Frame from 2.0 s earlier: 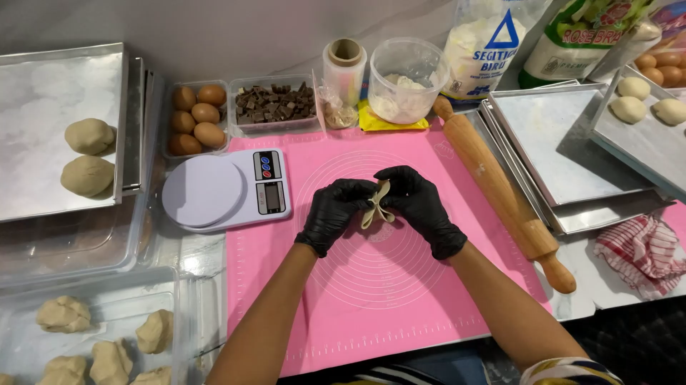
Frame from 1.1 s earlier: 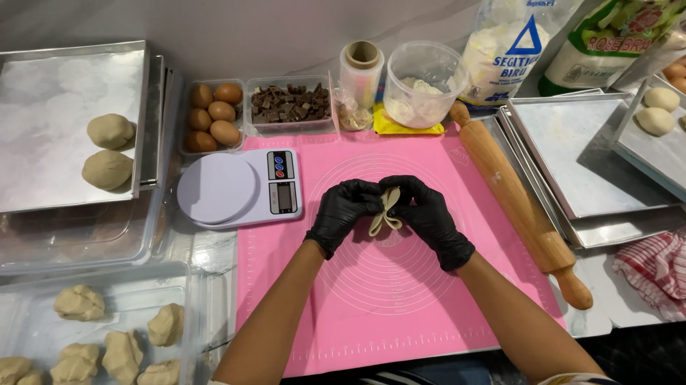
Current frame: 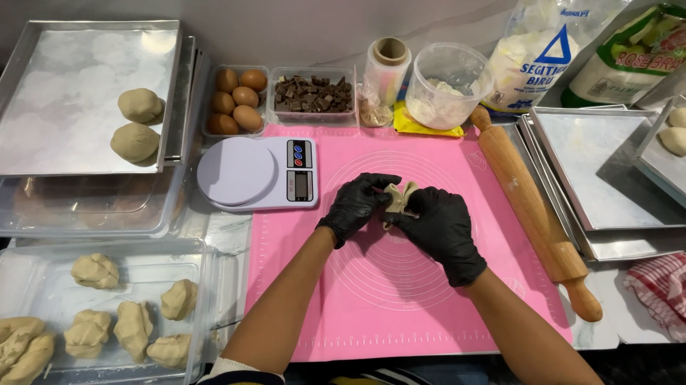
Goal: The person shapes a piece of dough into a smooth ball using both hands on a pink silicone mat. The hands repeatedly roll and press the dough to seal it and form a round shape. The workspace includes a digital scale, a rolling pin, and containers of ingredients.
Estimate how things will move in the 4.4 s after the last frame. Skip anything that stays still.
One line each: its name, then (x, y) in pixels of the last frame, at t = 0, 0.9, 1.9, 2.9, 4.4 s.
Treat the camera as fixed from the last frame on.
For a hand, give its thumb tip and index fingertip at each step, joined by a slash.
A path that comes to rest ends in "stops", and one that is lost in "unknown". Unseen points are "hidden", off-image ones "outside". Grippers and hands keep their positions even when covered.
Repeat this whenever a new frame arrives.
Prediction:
left hand: (395, 197)/(397, 181) (386, 177)/(390, 170) (399, 200)/(400, 190) (406, 197)/(405, 193) (408, 203)/(403, 186)
right hand: (386, 222)/(412, 213) (406, 210)/(404, 194) (402, 209)/(402, 192) (400, 208)/(412, 197) (422, 234)/(420, 220)

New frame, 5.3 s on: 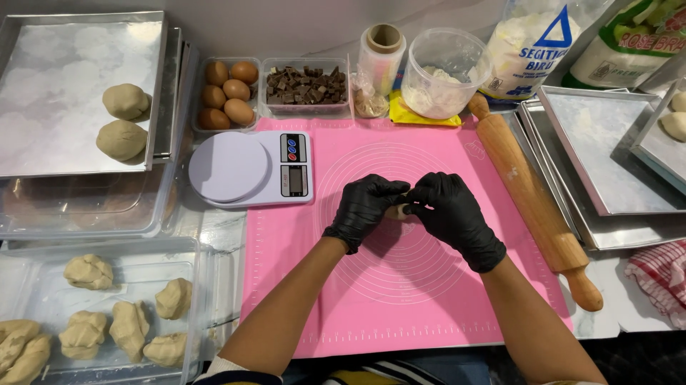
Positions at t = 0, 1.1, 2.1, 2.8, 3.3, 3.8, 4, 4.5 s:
left hand: (406, 199)/(407, 187) (385, 210)/(384, 198) (395, 204)/(395, 200) (403, 200)/(400, 186) (405, 202)/(402, 191) (402, 204)/(398, 196) (402, 205)/(399, 196) (396, 201)/(396, 185)
right hand: (403, 208)/(409, 203) (402, 193)/(401, 183) (398, 200)/(397, 192) (406, 196)/(404, 182) (418, 196)/(412, 182) (407, 205)/(408, 193) (402, 203)/(404, 187) (401, 205)/(402, 187)

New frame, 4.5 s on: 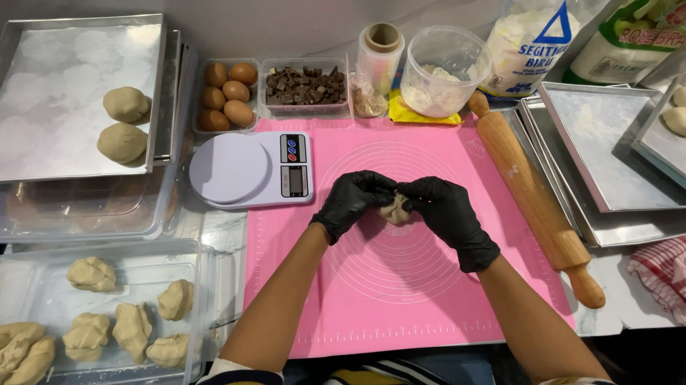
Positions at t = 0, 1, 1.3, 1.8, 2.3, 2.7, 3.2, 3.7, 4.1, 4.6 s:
beige dough piece: (398, 210) (399, 216) (399, 214) (397, 189) (392, 187) (385, 185) (386, 185) (392, 187) stops
left hand: (396, 200)/(396, 184) (389, 175)/(391, 181) (383, 172)/(385, 174) (396, 168)/(406, 167) (409, 177)/(407, 165) (401, 170)/(398, 157) (413, 168)/(403, 153) (402, 174)/(402, 159) (409, 177)/(406, 162) (418, 178)/(409, 162)
right hand: (401, 205)/(402, 187) (390, 217)/(387, 199) (397, 217)/(391, 204) (404, 196)/(405, 174) (401, 192)/(405, 173) (398, 189)/(404, 172) (393, 193)/(406, 177) (390, 195)/(405, 179) stops

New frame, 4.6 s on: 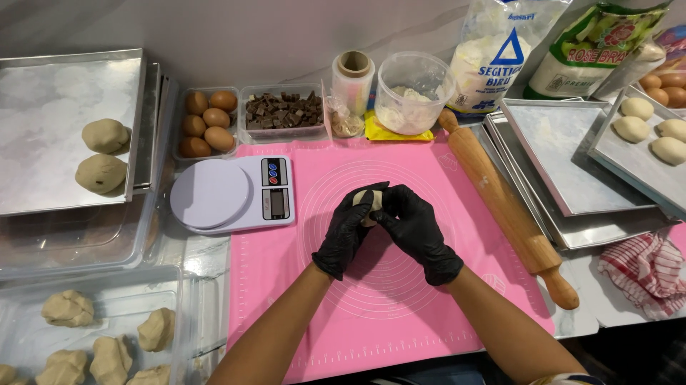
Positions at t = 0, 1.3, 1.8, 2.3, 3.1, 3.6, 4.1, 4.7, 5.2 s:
beige dough piece: (369, 205) (388, 193) (367, 203) (359, 201) (374, 214) (369, 219) (361, 224) (371, 226) (367, 221)
left hand: (392, 194)/(384, 179) (404, 193)/(387, 170) (383, 187)/(374, 172) (377, 193)/(367, 174) (344, 191)/(337, 161) (340, 189)/(340, 169) (324, 189)/(329, 171) stops
right hand: (372, 213)/(383, 200) (393, 193)/(395, 179) (380, 208)/(382, 195) (423, 181)/(428, 156) (363, 224)/(367, 194) (353, 244)/(350, 200) (352, 239)/(341, 224) (364, 241)/(349, 202) (361, 232)/(350, 210)

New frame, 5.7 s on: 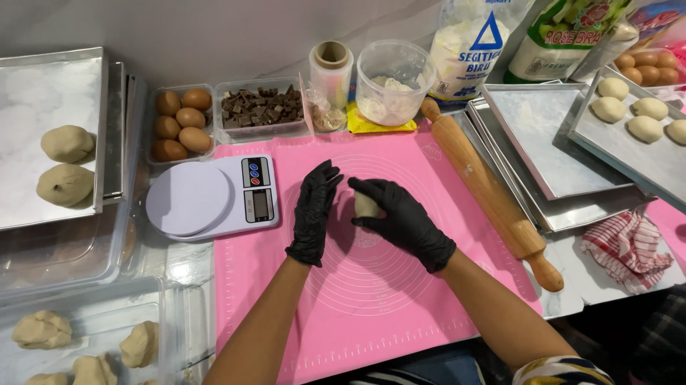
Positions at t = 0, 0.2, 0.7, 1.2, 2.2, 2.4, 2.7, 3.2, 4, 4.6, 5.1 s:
beige dough piece: (368, 204) (375, 194) (367, 205) (371, 210) (372, 208) (366, 206) (366, 206) (367, 202) (349, 217) (358, 203) (363, 210)
left hand: (322, 180)/(323, 162) (347, 188)/(361, 176) (373, 201)/(369, 185) (374, 217)/(372, 206) (375, 211)/(369, 195) (380, 220)/(372, 195) (371, 209)/(364, 191) (342, 187)/(340, 176) (316, 179)/(317, 167) (309, 178)/(317, 168) (317, 181)/(321, 168)
right hand: (352, 226)/(351, 181) (352, 221)/(365, 165) (350, 252)/(352, 169) (349, 210)/(346, 182) (355, 221)/(363, 189) (353, 256)/(348, 183) (345, 236)/(346, 190) (352, 217)/(350, 185) (337, 230)/(327, 207) (345, 218)/(338, 187) (355, 234)/(341, 192)

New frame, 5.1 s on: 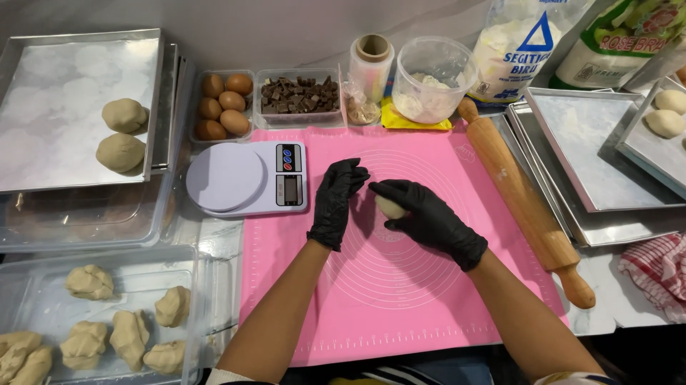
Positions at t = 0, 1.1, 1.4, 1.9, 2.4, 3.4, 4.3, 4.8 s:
left hand: (349, 172)/(354, 159) (405, 200)/(406, 196) (400, 198)/(401, 195) (392, 193)/(402, 198) (395, 200)/(403, 205) (406, 216)/(404, 199) (399, 195)/(394, 177) (403, 205)/(396, 184)
right hand: (381, 228)/(371, 185) (379, 242)/(379, 181) (370, 225)/(376, 179) (368, 224)/(380, 187) (375, 232)/(372, 196) (394, 210)/(375, 185) (372, 221)/(386, 165) (371, 226)/(373, 175)

